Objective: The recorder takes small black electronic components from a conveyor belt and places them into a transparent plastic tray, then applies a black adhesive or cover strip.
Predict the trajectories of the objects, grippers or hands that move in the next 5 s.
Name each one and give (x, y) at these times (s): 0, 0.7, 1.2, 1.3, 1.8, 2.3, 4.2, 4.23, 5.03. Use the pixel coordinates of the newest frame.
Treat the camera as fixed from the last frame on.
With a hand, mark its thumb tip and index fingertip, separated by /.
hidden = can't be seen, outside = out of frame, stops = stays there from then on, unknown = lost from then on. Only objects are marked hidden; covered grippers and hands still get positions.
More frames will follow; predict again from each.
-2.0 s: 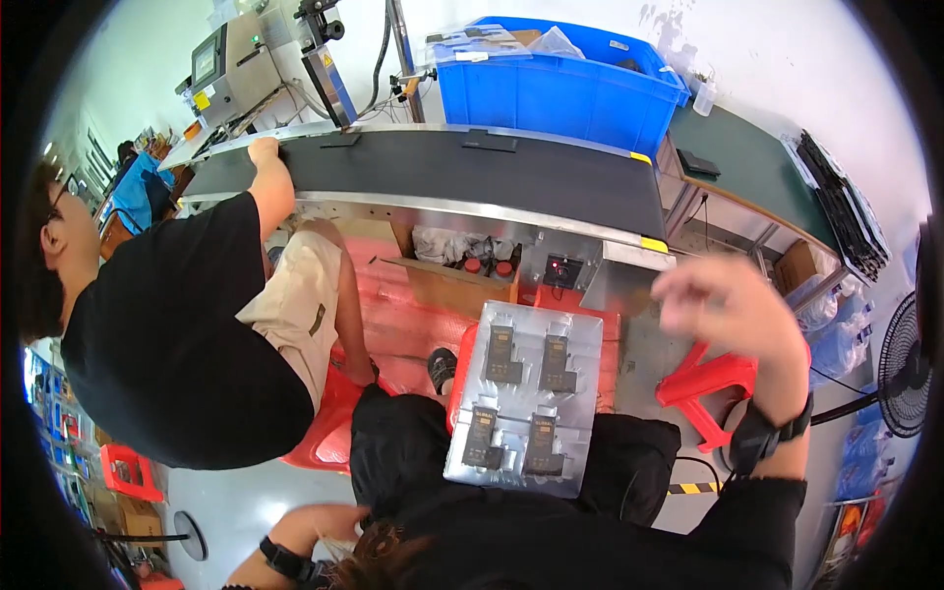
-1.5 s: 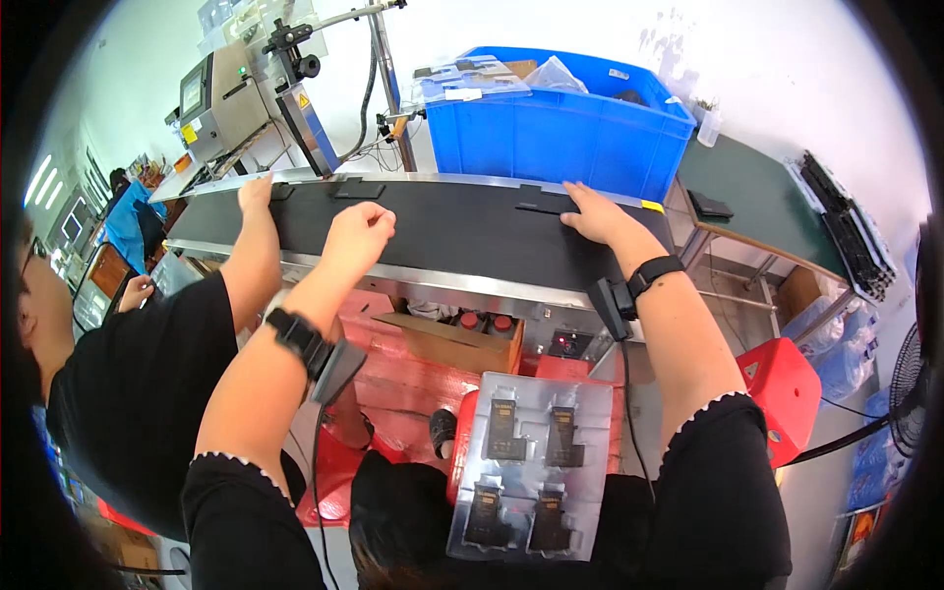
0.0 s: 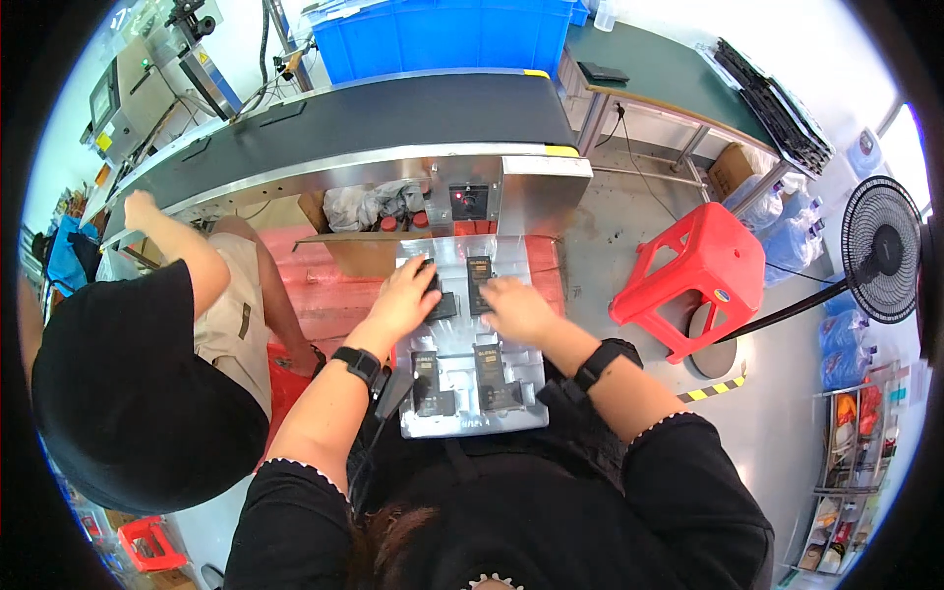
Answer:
black L-shaped phone battery: (282, 114) (282, 114) (282, 114) (282, 114) (282, 114) (530, 85) (496, 366) stops
black L-shaped phone battery: (195, 149) (195, 149) (195, 149) (195, 149) (195, 149) (195, 149) (404, 357) (404, 359) (498, 269)
transparent plastic tray: hidden hidden (102, 243) (102, 243) (102, 243) (102, 243) (102, 243) (102, 243) (495, 117)
left hand: (434, 294)/(433, 267) (381, 445)/(378, 447) (289, 564)/(290, 557) (287, 563)/(288, 555) (315, 483)/(315, 465) (377, 148)/(379, 144) (410, 316)/(409, 315) (413, 320)/(411, 319) (422, 343)/(411, 335)
right hand: (486, 319)/(479, 287) (471, 339)/(481, 294) unknown

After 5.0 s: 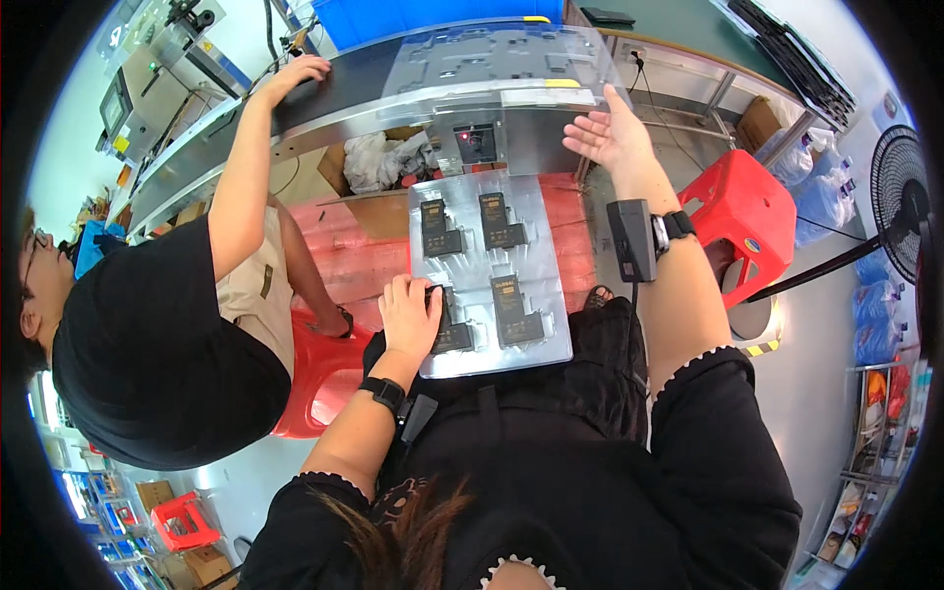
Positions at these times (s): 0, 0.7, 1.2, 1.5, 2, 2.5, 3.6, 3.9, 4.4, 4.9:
black L-shaped phone battery: (447, 324) (447, 324) (447, 324) (447, 324) (528, 229) (652, 188) (439, 330) stops
transparent plastic tray: (499, 66) (483, 263) (307, 352) (320, 344) (343, 331) (367, 317) (420, 319) (481, 300) (482, 269) (486, 292)
left hand: (440, 293)/(428, 285) (270, 257)/(324, 240) (308, 365)/(319, 367) (318, 342)/(333, 357) (303, 312)/(308, 330) (355, 349)/(362, 365) (371, 372)/(379, 379) (426, 333)/(420, 320) (418, 307)/(421, 306) (424, 330)/(428, 326)
right hand: (609, 87)/(592, 116) (655, 164)/(640, 189) (600, 232)/(605, 239) (543, 244)/(542, 241) (514, 248)/(513, 242) (629, 229)/(622, 217) (521, 329)/(534, 291) (547, 278)/(570, 247) (531, 243)/(533, 230) (536, 264)/(542, 256)

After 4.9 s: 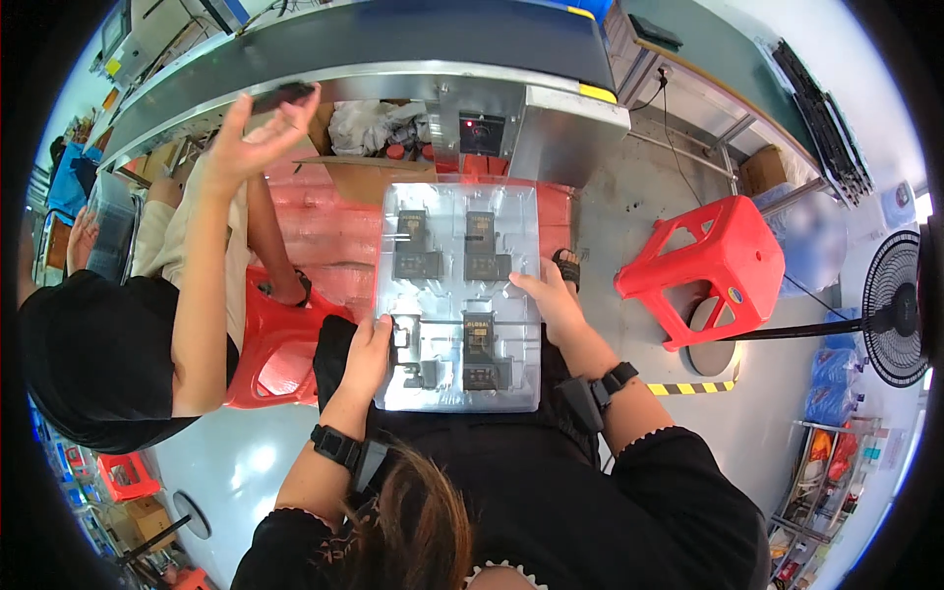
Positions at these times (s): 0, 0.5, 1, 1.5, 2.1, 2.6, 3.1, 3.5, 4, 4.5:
black L-shaped phone battery: (283, 97) (283, 97) (377, 155) (441, 278) (421, 272) (414, 241) (429, 249) (430, 252) (430, 239) (430, 239)
black L-shaped phone battery: hidden hidden (358, 154) (434, 279) (423, 277) (490, 241) (473, 244) (473, 244) (484, 226) (494, 224)
left hand: (385, 325)/(390, 318) (394, 336)/(390, 319) (402, 340)/(387, 325) (430, 310)/(400, 264) (410, 272)/(424, 266) (402, 239)/(406, 247) (417, 248)/(397, 233) (419, 255)/(402, 221) (446, 252)/(431, 222) (453, 255)/(433, 227)
right hand: (517, 276)/(524, 265) (462, 145)/(452, 117) (358, 166)/(345, 147) (447, 258)/(444, 258) (432, 318)/(446, 274) (493, 251)/(494, 274) (512, 259)/(534, 255) (495, 282)/(514, 237) (477, 265)/(497, 242) (488, 253)/(523, 234)

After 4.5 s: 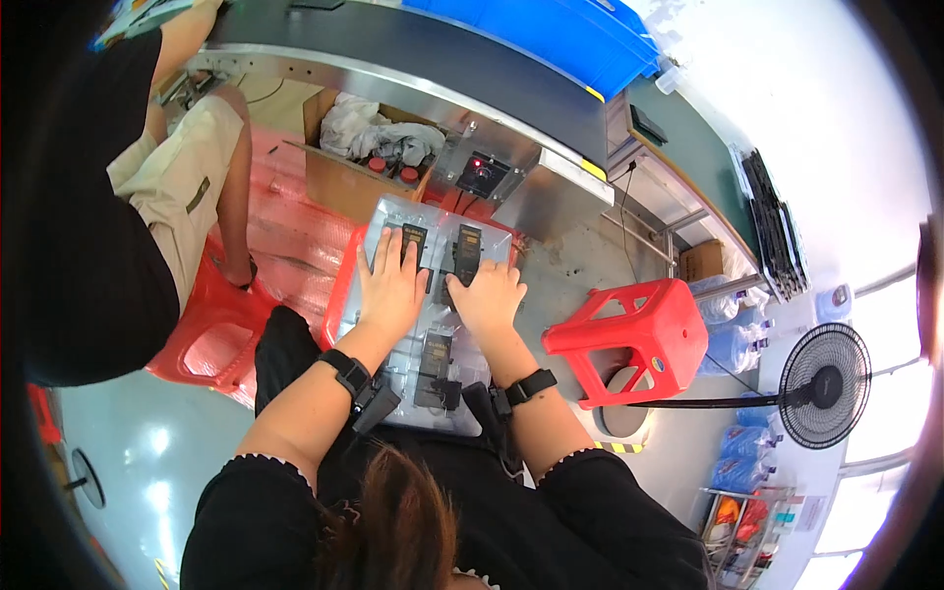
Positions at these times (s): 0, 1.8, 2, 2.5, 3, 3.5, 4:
black L-shaped phone battery: (466, 255) (479, 275) (479, 275) (479, 275) (479, 275) (479, 275) (498, 269)
black L-shaped phone battery: (316, 4) (316, 4) (532, 49) (571, 66) (568, 69) (405, 285) (364, 338)
black L-shaped phone battery: hidden (311, 4) (311, 4) (415, 27) (452, 39) (373, 288) (358, 343)
left hand: (421, 275)/(410, 243) (417, 279)/(395, 241) (415, 250)/(403, 203) (422, 11)/outside (454, 26)/(440, 28) (374, 241)/(388, 264) (343, 312)/(354, 324)
right hand: (453, 280)/(487, 271) (513, 174)/(527, 188) (554, 74)/(572, 86) (565, 95)/(585, 107) (584, 87)/(571, 95) (419, 287)/(437, 314) (498, 274)/(511, 292)

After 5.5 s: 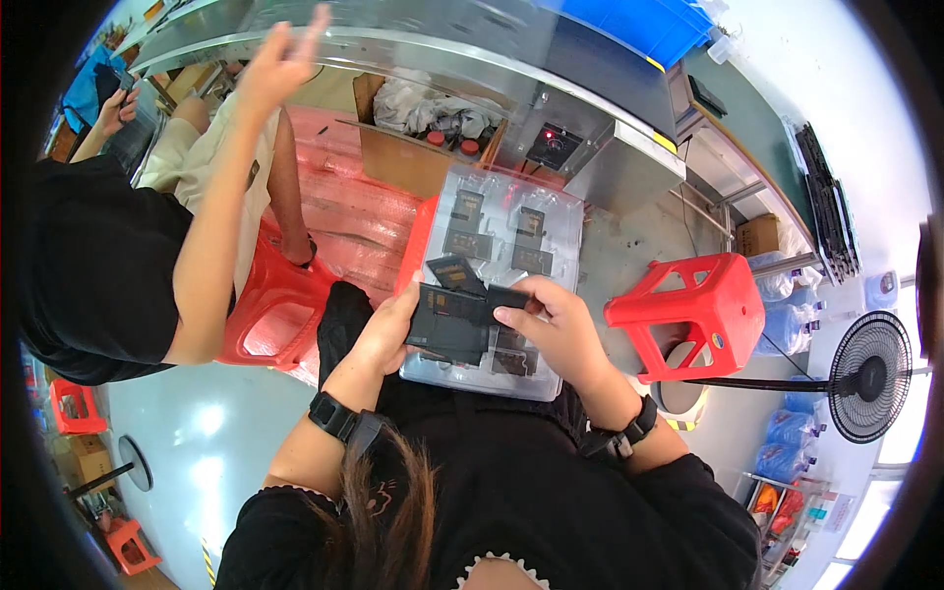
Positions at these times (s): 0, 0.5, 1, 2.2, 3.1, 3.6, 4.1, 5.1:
transparent plastic tray: (493, 280) (493, 280) (492, 281) (578, 299) (473, 275) (488, 280) (500, 282) (500, 282)
black L-shaped phone battery: (456, 277) (436, 383) (374, 408) (348, 423) (404, 265) (440, 267) (498, 269) (474, 219)
black L-shaped phone battery: (460, 317) (435, 382) (373, 407) (347, 420) (403, 262) (437, 266) (486, 273) (413, 280)
black L-shaped phone battery: (447, 324) (437, 383) (373, 407) (347, 420) (403, 262) (435, 266) (487, 273) (412, 280)
black L-shaped phone battery: (447, 324) (435, 382) (371, 404) (346, 415) (402, 260) (430, 265) (482, 272) (410, 281)
left hand: (413, 269)/(445, 294) (437, 361)/(452, 354) (360, 384)/(373, 378) (327, 403)/(338, 395) (390, 237)/(406, 233) (428, 242)/(432, 241) (448, 247)/(466, 259) (367, 252)/(380, 264)
right hand: (501, 318)/(505, 310) (523, 305)/(510, 278) (465, 268)/(432, 244) (550, 335)/(536, 317) (542, 272)/(560, 285) (552, 261)/(583, 254) (498, 296)/(494, 293) (462, 223)/(480, 203)

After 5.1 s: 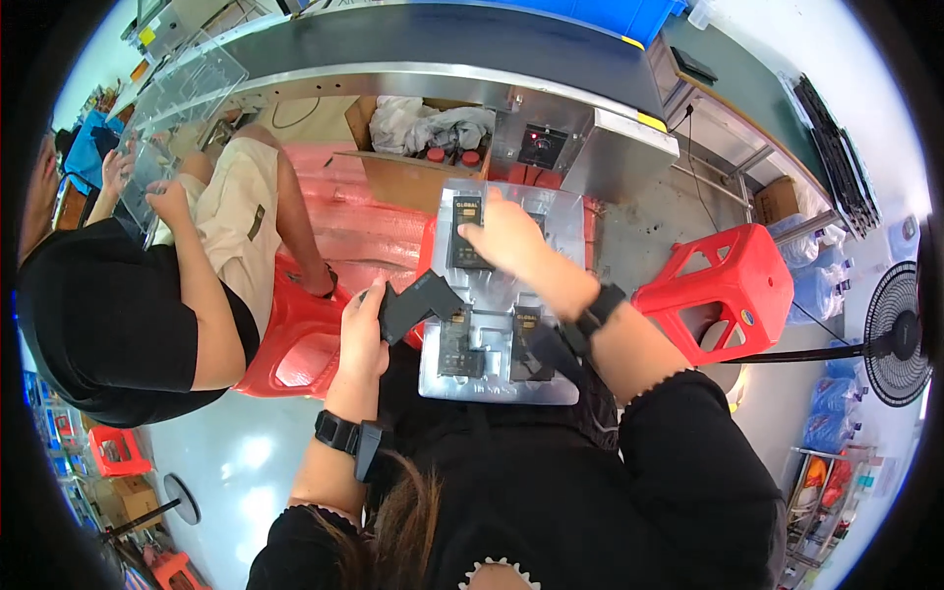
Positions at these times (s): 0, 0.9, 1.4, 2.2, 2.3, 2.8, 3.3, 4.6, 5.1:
black L-shaped phone battery: (417, 304) (536, 247) (525, 240) (535, 245) stops
black L-shaped phone battery: (417, 304) (461, 313) (457, 316) (459, 336) (464, 340) (510, 336) (509, 352) (528, 346) (528, 346)
black L-shaped phone battery: (417, 304) (456, 315) (452, 318) (454, 336) (459, 340) (503, 344) (491, 360) (459, 341) (459, 341)
left hand: (369, 283)/(384, 293) (438, 276)/(448, 290) (434, 282)/(444, 292) (450, 295)/(462, 313) (453, 306)/(465, 324) (494, 385)/(503, 366) (470, 387)/(488, 365) (283, 195)/(288, 188) (181, 135)/(220, 139)
right hand: (458, 240)/(474, 217) (524, 259)/(548, 250) (512, 278)/(523, 244) (483, 368)/(471, 329) (496, 363)/(482, 331) (507, 334)/(488, 349) (518, 333)/(502, 345) (553, 313)/(558, 286) (549, 324)/(544, 320)

